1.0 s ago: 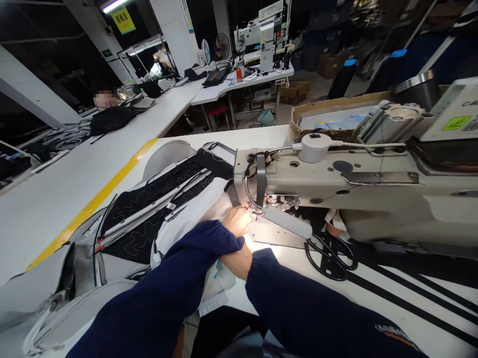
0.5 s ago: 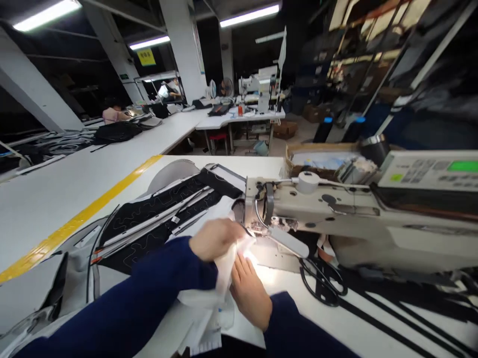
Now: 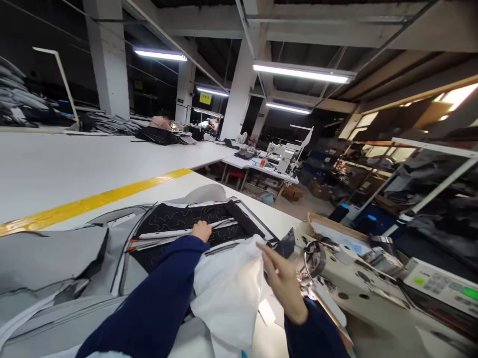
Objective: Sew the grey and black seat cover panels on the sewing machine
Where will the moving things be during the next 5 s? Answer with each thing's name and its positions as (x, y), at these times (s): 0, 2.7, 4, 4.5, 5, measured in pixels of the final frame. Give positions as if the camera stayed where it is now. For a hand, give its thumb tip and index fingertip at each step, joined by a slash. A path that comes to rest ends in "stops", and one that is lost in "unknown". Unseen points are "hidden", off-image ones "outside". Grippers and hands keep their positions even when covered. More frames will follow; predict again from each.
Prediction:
grey and black seat cover: (161, 254) (216, 230) (212, 233) (216, 221) (223, 228)
left hand: (208, 230)/(206, 229) (248, 303)/(241, 306) (247, 314)/(237, 301) (320, 282)/(319, 281) (269, 283)/(264, 277)
right hand: (266, 257)/(260, 245) outside (289, 315)/(284, 319) (281, 315)/(276, 323) (284, 315)/(279, 324)

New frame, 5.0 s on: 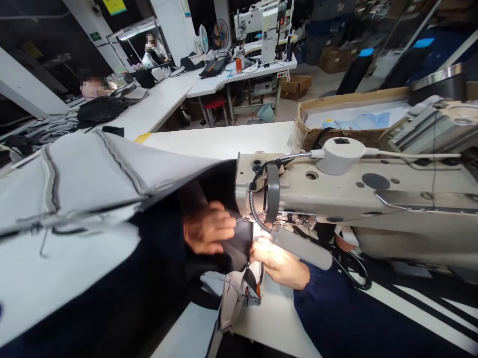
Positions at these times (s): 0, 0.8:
grey and black seat cover: (134, 209) (146, 226)
left hand: (231, 235)/(229, 227) (241, 235)/(241, 238)
right hand: (257, 257)/(252, 267) (266, 260)/(255, 249)

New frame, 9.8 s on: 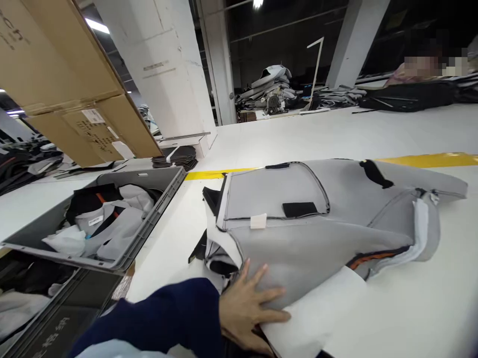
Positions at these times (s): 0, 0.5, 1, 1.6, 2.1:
grey and black seat cover: (321, 229) (287, 155) (272, 139) stops
left hand: (260, 337)/(279, 302) (287, 186)/(283, 186) (248, 217)/(251, 209) outside outside

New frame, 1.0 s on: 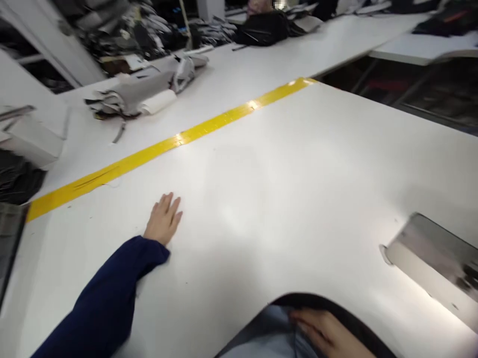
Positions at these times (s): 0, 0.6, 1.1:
left hand: (176, 211)/(176, 199) outside outside

